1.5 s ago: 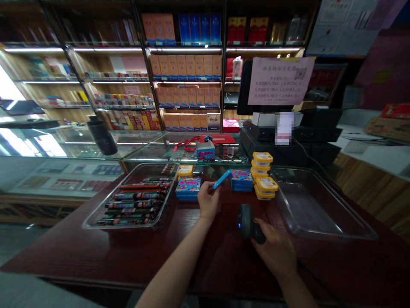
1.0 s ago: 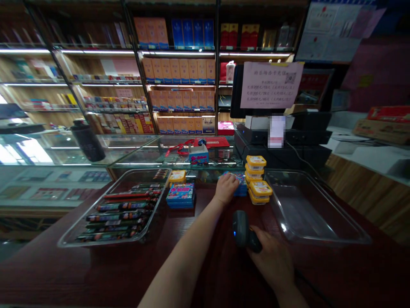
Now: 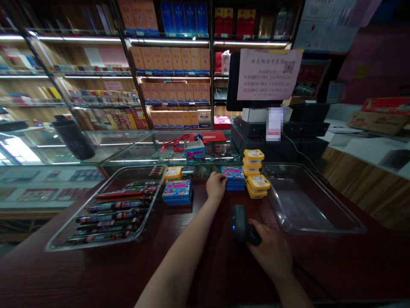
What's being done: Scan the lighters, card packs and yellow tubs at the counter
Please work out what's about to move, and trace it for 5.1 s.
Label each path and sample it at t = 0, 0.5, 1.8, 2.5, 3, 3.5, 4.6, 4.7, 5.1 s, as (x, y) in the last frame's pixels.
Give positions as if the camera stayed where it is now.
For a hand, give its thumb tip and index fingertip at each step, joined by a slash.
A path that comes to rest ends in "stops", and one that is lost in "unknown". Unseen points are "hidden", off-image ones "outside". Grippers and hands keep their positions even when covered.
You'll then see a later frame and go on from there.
blue and pink card pack: (177, 187) (177, 187) (205, 194) (205, 195) (204, 194) (228, 171) (233, 170) stops
left hand: (226, 180)/(226, 178) (200, 192)/(195, 183) (203, 204)/(198, 204) (204, 205)/(198, 204) (204, 204)/(198, 202) (225, 179)/(228, 175) (227, 178)/(228, 173) (227, 178)/(228, 172) (210, 189)/(211, 182)
right hand: (250, 236)/(248, 222) (251, 237)/(249, 223) (242, 243)/(245, 232) (240, 249)/(243, 242) (247, 233)/(247, 220) stops

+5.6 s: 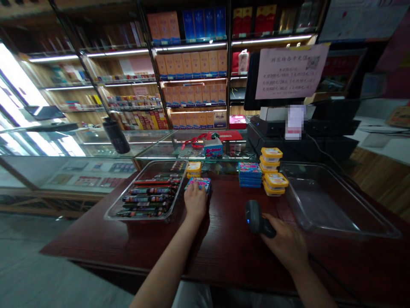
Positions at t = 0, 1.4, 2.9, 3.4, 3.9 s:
blue and pink card pack: (199, 183) (223, 185) (252, 165) (247, 164) (250, 163)
left hand: (206, 194)/(205, 190) (222, 193)/(217, 190) (247, 170)/(247, 172) (240, 171)/(239, 165) (243, 172)/(243, 166)
right hand: (264, 228)/(263, 216) (257, 230)/(259, 224) (265, 223)/(263, 211) stops

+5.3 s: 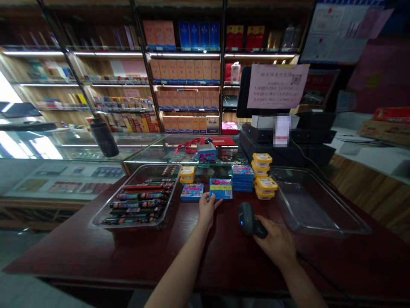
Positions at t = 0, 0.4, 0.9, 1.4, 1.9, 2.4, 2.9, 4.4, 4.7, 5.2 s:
blue and pink card pack: (221, 188) (220, 189) (219, 189) (221, 188) (244, 166) stops
blue and pink card pack: (192, 190) (192, 190) (192, 190) (192, 190) (192, 190) (192, 190) (192, 190) (202, 185) (211, 189) (207, 188)
left hand: (215, 192)/(213, 195) (217, 197)/(211, 197) (217, 196)/(211, 196) (219, 195)/(214, 193) (241, 173)/(245, 172) (240, 175)/(239, 166) (238, 172)/(237, 169) (202, 192)/(203, 190) (201, 189)/(201, 193) (202, 191)/(200, 191)
right hand: (257, 230)/(254, 218) (249, 226)/(252, 221) (249, 226)/(252, 224) (257, 229)/(255, 216) (258, 230)/(255, 217) (259, 231)/(255, 217) (258, 231)/(255, 217) (259, 233)/(255, 220) (257, 234)/(253, 221) (239, 233)/(243, 229)

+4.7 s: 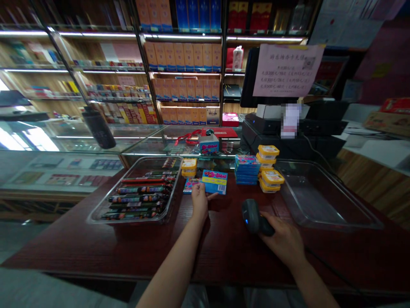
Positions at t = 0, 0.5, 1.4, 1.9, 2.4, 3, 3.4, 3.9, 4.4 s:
blue and pink card pack: (215, 182) (210, 181) (212, 181) (234, 162) (250, 158) stops
blue and pink card pack: (190, 186) (190, 186) (190, 186) (190, 186) (190, 186) (190, 186) (190, 186) (208, 185) (206, 181)
left hand: (204, 182)/(204, 186) (205, 185)/(203, 185) (212, 187)/(204, 185) (227, 168)/(232, 162) (248, 166)/(250, 158) (241, 164)/(242, 158) (213, 185)/(206, 176) (214, 189)/(202, 181) (196, 182)/(207, 177)
right hand: (263, 228)/(259, 215) (247, 228)/(250, 224) (258, 219)/(256, 210) (260, 220)/(258, 210) (261, 220)/(257, 210) (261, 220)/(257, 210) (261, 222)/(258, 212) (262, 222)/(259, 212) (253, 225)/(255, 214)

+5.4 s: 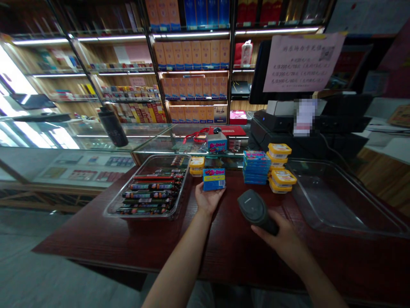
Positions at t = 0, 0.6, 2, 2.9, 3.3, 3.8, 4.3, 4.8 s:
black barcode scanner: (256, 210) (259, 213) (260, 216) (260, 216) (259, 215) (274, 205) (274, 204) (260, 213)
blue and pink card pack: (214, 179) (224, 171) (257, 152) stops
small yellow-lidded tub: (197, 163) (197, 163) (197, 163) (215, 170) (226, 174) (228, 175) (230, 176) (235, 176)
left hand: (204, 182)/(214, 176) (224, 174)/(224, 170) (230, 165)/(229, 158) unknown
right hand: (254, 225)/(256, 216) (268, 222)/(266, 210) (269, 225)/(264, 212) (268, 225)/(265, 213) (268, 225)/(265, 213) (271, 216)/(270, 216) (269, 215)/(269, 216) (270, 221)/(268, 211)

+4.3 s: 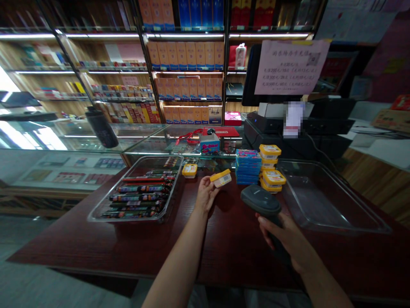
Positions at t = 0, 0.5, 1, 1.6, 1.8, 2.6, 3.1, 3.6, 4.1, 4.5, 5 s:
black barcode scanner: (262, 205) (251, 214) (252, 215) (254, 216) (254, 216) (255, 216) (254, 217) (251, 216) stops
small yellow-lidded tub: (221, 178) (226, 178) (267, 171) (279, 168) (279, 167) (276, 170) stops
small yellow-lidded tub: (190, 170) (190, 170) (190, 170) (190, 170) (190, 170) (191, 167) (205, 175) (215, 181) (215, 183) (216, 181) (252, 168)
left hand: (215, 182)/(210, 179) (220, 182)/(215, 179) (258, 176)/(260, 171) (272, 174)/(275, 171) (273, 175)/(275, 170) (198, 173)/(194, 170) (206, 182)/(207, 180) (214, 183)/(209, 180) (214, 183)/(211, 181) (215, 184)/(211, 180) (252, 175)/(243, 167)
right hand: (257, 216)/(258, 217) (260, 222)/(259, 212) (261, 223)/(260, 212) (261, 224)/(260, 213) (261, 223)/(260, 213) (262, 224)/(261, 214) (263, 226)/(261, 215) (254, 228)/(255, 217) (246, 228)/(249, 221) (256, 224)/(255, 213) (258, 225)/(257, 212)

